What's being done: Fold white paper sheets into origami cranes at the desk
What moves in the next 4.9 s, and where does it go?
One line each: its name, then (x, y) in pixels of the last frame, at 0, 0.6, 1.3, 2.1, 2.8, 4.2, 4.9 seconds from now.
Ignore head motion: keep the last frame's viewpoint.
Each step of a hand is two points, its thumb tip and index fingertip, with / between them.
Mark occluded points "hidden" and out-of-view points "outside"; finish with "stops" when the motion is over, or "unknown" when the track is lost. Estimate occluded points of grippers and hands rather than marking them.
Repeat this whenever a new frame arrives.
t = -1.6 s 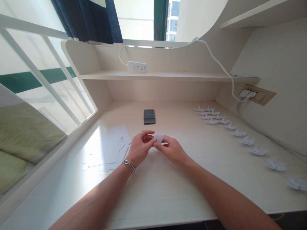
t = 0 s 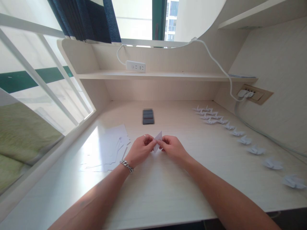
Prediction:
left hand: (158, 141)/(155, 145) (159, 142)/(153, 149) (158, 137)/(156, 142) (158, 142)/(155, 143) (158, 141)/(157, 139) (157, 140)/(156, 147) (160, 149)/(159, 142)
right hand: (157, 141)/(158, 146) (157, 140)/(159, 146) (153, 143)/(158, 145) (158, 140)/(158, 141) (159, 141)/(160, 136) (157, 145)/(160, 148) (157, 141)/(159, 146)

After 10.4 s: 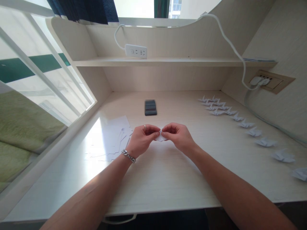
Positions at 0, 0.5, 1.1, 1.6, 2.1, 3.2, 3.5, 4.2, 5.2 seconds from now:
left hand: (161, 133)/(160, 131) (162, 133)/(157, 130) (161, 134)/(159, 130) (163, 133)/(162, 137) (163, 134)/(162, 138) (162, 136)/(161, 140) (160, 134)/(159, 138) (159, 131)/(158, 135) (160, 132)/(159, 129)
right hand: (161, 133)/(162, 132) (160, 134)/(162, 131) (162, 133)/(165, 130) (163, 133)/(164, 131) (162, 133)/(165, 129) (162, 135)/(164, 132) (163, 133)/(166, 130) (167, 128)/(167, 125) (163, 132)/(161, 134)

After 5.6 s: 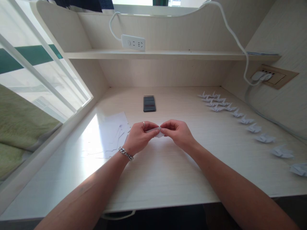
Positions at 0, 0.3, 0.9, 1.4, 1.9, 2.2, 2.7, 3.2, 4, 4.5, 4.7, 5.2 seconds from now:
right hand: (160, 130)/(160, 129) (161, 132)/(160, 130) (161, 130)/(160, 129) (160, 131)/(159, 130) (159, 130)/(160, 131) (159, 131)/(159, 130) (160, 131)/(159, 129) (164, 125)/(162, 123) (162, 129)/(161, 129) stops

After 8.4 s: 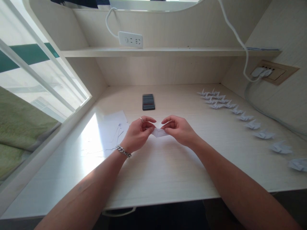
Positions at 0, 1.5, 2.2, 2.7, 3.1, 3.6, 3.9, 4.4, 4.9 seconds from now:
left hand: (156, 128)/(156, 123) (159, 126)/(158, 127) (160, 129)/(159, 126) (160, 129)/(158, 128) (160, 128)/(158, 127) (160, 130)/(159, 128) (159, 130)/(159, 129) (158, 129)/(159, 128) (159, 129)/(157, 128)
right hand: (165, 130)/(162, 124) (159, 127)/(159, 124) stops

